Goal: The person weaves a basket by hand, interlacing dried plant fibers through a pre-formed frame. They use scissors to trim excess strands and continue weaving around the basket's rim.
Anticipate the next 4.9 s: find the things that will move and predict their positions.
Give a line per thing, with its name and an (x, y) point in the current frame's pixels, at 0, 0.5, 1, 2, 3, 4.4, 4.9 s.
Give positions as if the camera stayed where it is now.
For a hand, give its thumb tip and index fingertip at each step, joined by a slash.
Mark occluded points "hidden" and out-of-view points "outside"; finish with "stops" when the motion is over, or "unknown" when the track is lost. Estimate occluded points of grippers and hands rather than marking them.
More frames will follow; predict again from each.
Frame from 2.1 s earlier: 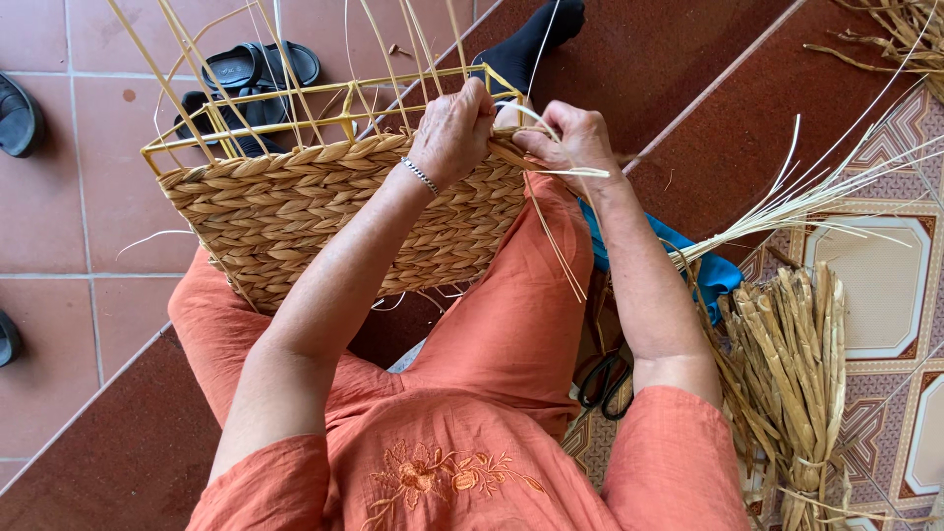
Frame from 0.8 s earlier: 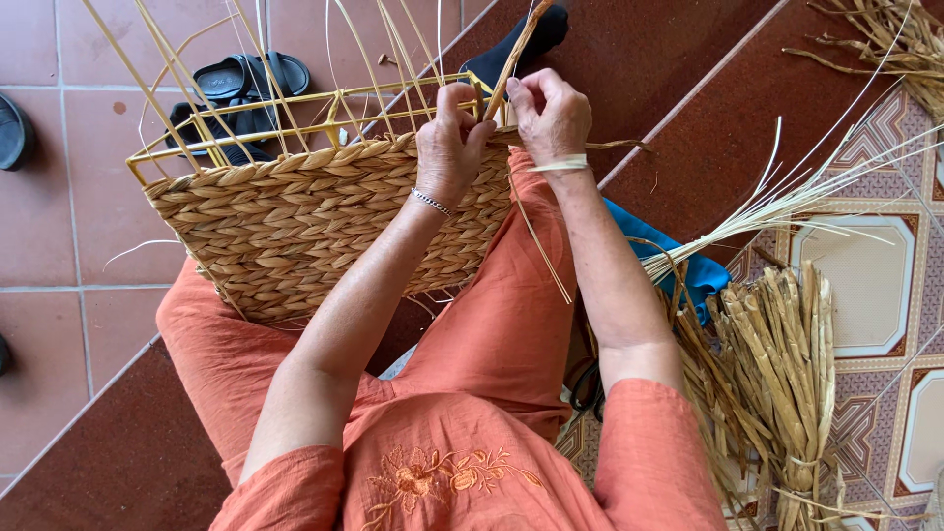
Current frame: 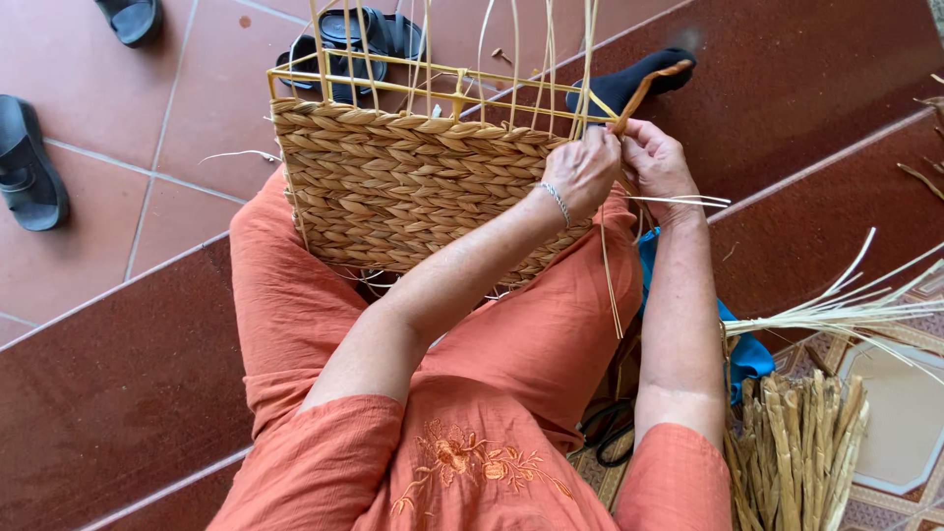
woven basket with yellow wire frame: (420, 177) (427, 179) (415, 177) (420, 183) (399, 194) (437, 188) (441, 186)
long dried fiber strand: hidden hidden hidden hidden (726, 386) (774, 243) (743, 255)
left hand: (604, 157)/(604, 139) (558, 203)/(589, 176) (243, 144)/(231, 135) (254, 131)/(272, 136) (284, 214)/(243, 162) (591, 158)/(583, 163) (605, 152)/(596, 175)
right hand: (621, 136)/(610, 125) (627, 141)/(615, 136) (618, 137)/(616, 134) (719, 275)/(730, 270) (761, 309)/(759, 283) (636, 157)/(639, 151) (627, 164)/(633, 151)

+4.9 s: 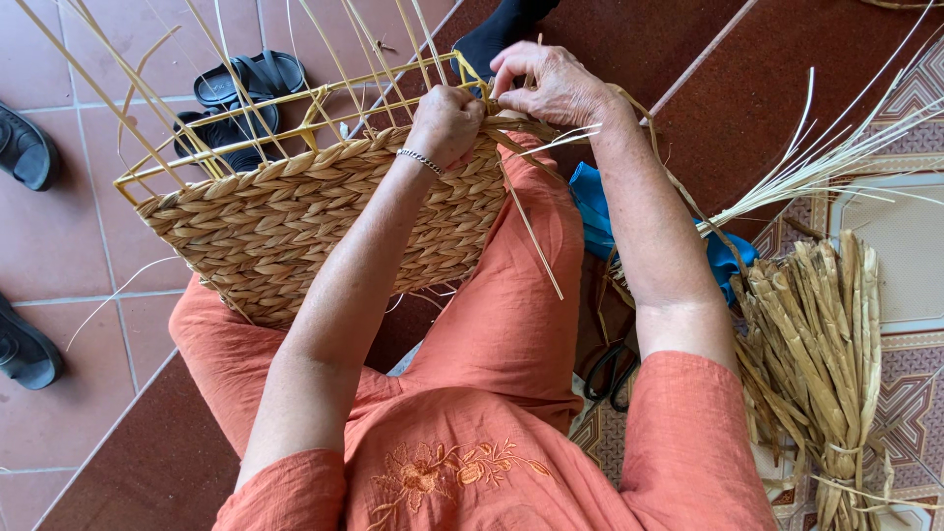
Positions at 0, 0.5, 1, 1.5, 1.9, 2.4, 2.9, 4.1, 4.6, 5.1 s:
long dried fiber strand: (656, 148) (682, 66) (658, 28) (647, 7) (662, 37) (385, 77) (671, 142) (416, 250) (356, 328) (372, 344)
left hand: (475, 102)/(479, 128) (478, 104)/(483, 103) (477, 111)/(482, 114) (490, 106)/(474, 73) (507, 117)/(490, 96) (468, 114)/(484, 110) (460, 130)/(469, 113) (473, 173)/(478, 131) (449, 128)/(455, 104) (477, 129)/(466, 116)
right hand: (501, 104)/(500, 88) (493, 70)/(487, 62) (504, 93)/(479, 75) (500, 80)/(493, 80) (495, 71)/(486, 79) (518, 169)/(516, 186) (487, 133)/(491, 123) (486, 87)/(497, 70) (507, 79)/(486, 81) (522, 63)/(473, 98)

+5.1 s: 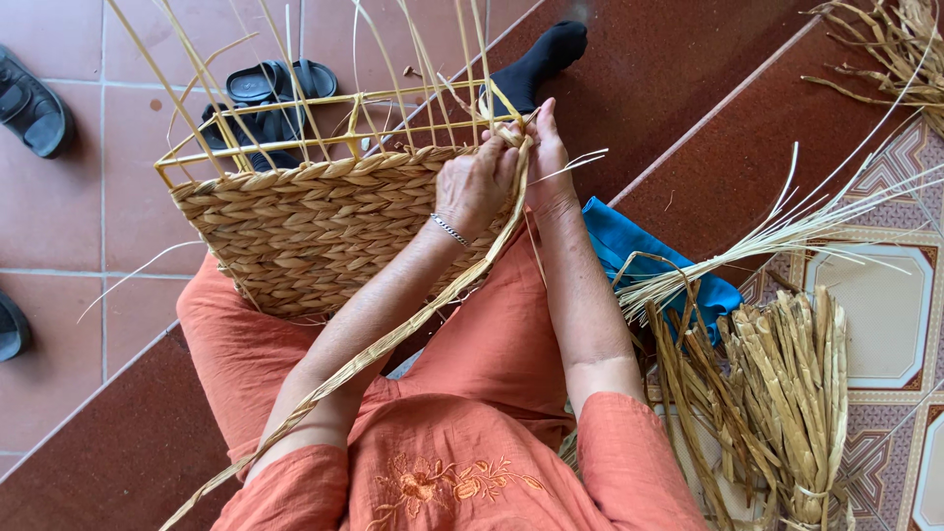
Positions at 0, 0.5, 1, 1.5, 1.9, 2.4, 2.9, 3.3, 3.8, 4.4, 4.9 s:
long dried fiber strand: (386, 342) (412, 349) (473, 380) (465, 399) (454, 396) (391, 332) (372, 132) (339, 200) (357, 195) (308, 210) (313, 227)
left hand: (512, 156)/(503, 144) (517, 116)/(515, 119) (516, 182)/(529, 153) (524, 180)/(517, 132) (492, 192)/(495, 159) (433, 175)/(426, 168) (476, 218)/(482, 219) (480, 117)/(476, 97) (488, 182)/(490, 172) (431, 155)/(423, 148) (450, 174)/(432, 159)
right hand: (556, 105)/(509, 129) (560, 98)/(506, 117) (524, 119)/(544, 121) (500, 195)/(499, 174) (611, 114)/(618, 90) (522, 152)/(509, 127) (510, 131)/(517, 112) (506, 136)/(501, 121) (492, 134)/(494, 127) (487, 141)/(489, 132) (483, 119)/(483, 110)

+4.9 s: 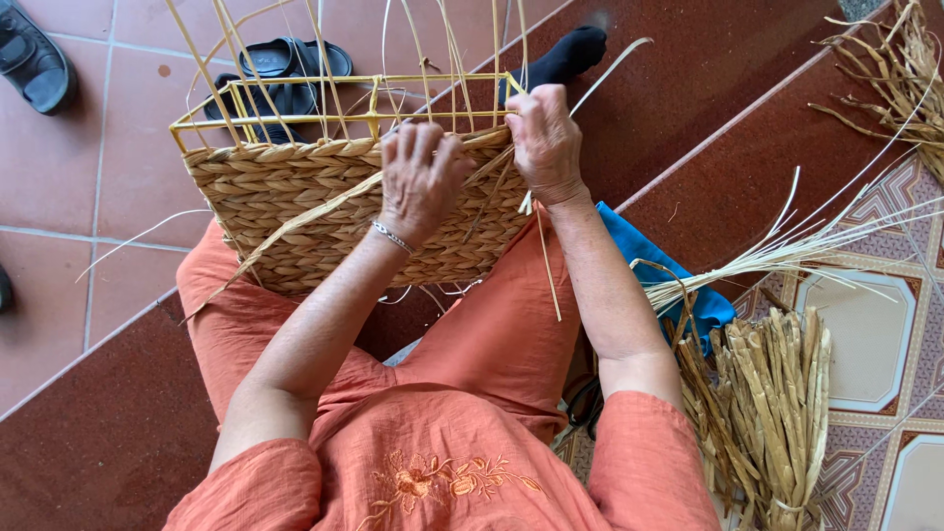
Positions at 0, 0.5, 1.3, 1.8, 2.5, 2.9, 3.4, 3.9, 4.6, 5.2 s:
long dried fiber strand: (332, 205) (321, 207) (325, 229) (426, 224) (407, 239) (343, 268) stops
long dried fiber strand: hidden hidden hidden hidden hidden hidden (661, 421) (577, 368) (403, 282) (236, 254)
left hand: (473, 164)/(457, 148) (439, 148)/(442, 145) (487, 110)/(490, 96) (446, 169)/(450, 125) (397, 144)/(378, 152) (302, 155)/(285, 159) (280, 166)/(276, 167) (458, 274)/(457, 262) (318, 200)/(324, 207) (98, 180)/(103, 195)
right hand: (513, 112)/(515, 102) (508, 147)/(501, 123) (509, 124)/(505, 114) (495, 131)/(496, 126) (492, 118)/(501, 120) (624, 172)/(624, 176) (628, 355)/(639, 348) (550, 303)/(549, 297) (383, 265)/(384, 283) (353, 315)/(358, 326)

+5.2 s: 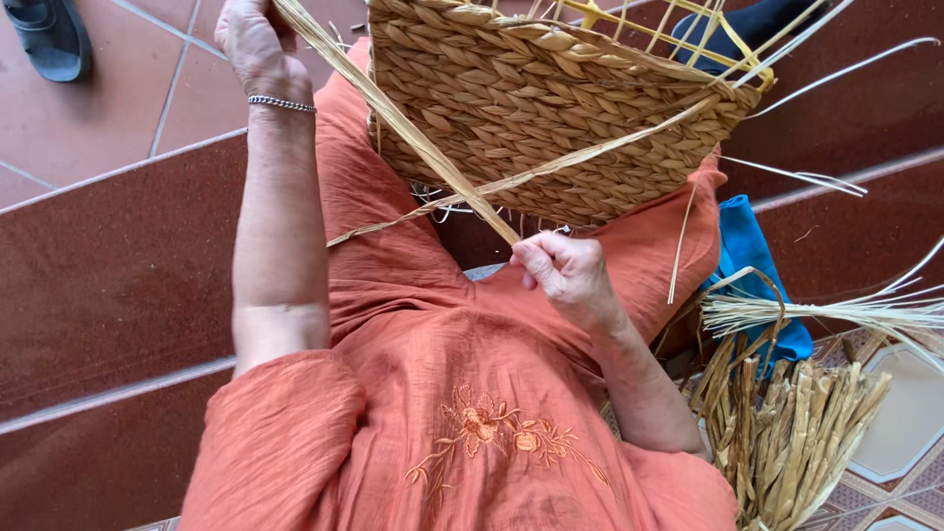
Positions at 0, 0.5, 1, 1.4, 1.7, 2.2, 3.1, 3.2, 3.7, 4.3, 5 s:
woven basket with yellow wire frame: (546, 96) (546, 96) (546, 96) (521, 96) (530, 89) (532, 95) (528, 93) (528, 94) (524, 92) (532, 91) (534, 95)
long dried fiber strand: (516, 180) (516, 180) (516, 180) (524, 182) (570, 162) (655, 137) (489, 120) (506, 91) (543, 66) (517, 64) outside
long dried fiber strand: (406, 130) (326, 126) (202, 60) (341, 6) (520, 59) (544, 32) (510, 36) (509, 40) (484, 46) (470, 123) (540, 160)
right hand: (518, 244)/(513, 256) (554, 286)/(558, 289) (612, 231)/(622, 220) (740, 100)/(755, 79) (737, 83)/(751, 76) (746, 105)/(758, 103) (738, 91)/(745, 67) (726, 93)/(738, 68) (736, 70)/(739, 62) (717, 71)/(736, 56) (715, 76)/(721, 74)

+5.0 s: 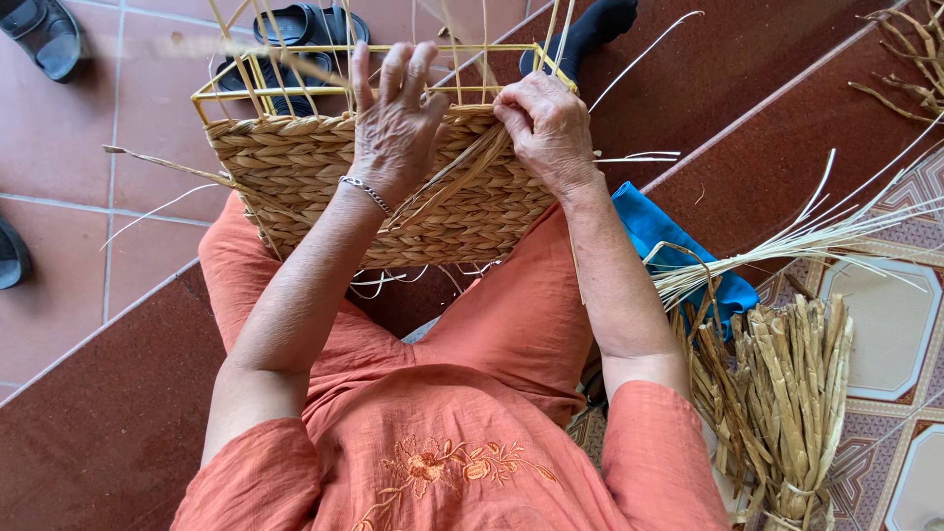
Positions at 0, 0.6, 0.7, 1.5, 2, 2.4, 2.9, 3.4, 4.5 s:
long dried fiber strand: (295, 62) (296, 167) (300, 161) (299, 163) (299, 164) (312, 180) (403, 198) (408, 182) (275, 167)
long dried fiber strand: (386, 224) (313, 224) (315, 227) (343, 78) (348, 38) (342, 38) (301, 134) (299, 157) (268, 96)
left hand: (444, 125)/(438, 103) (426, 133)/(418, 124) (450, 170)/(440, 153) (465, 158)/(469, 145) (477, 80)/(469, 56) (440, 90)/(464, 103) (418, 117)/(414, 97) (414, 132)/(404, 128) (388, 89)/(397, 89)
right hand: (502, 106)/(506, 103) (516, 90)/(532, 73) (514, 89)/(523, 76) (506, 99)/(507, 94) (510, 94)/(511, 89) (501, 89)/(503, 85) (485, 104)/(493, 107) (493, 90)/(501, 98) (469, 118)/(470, 102)

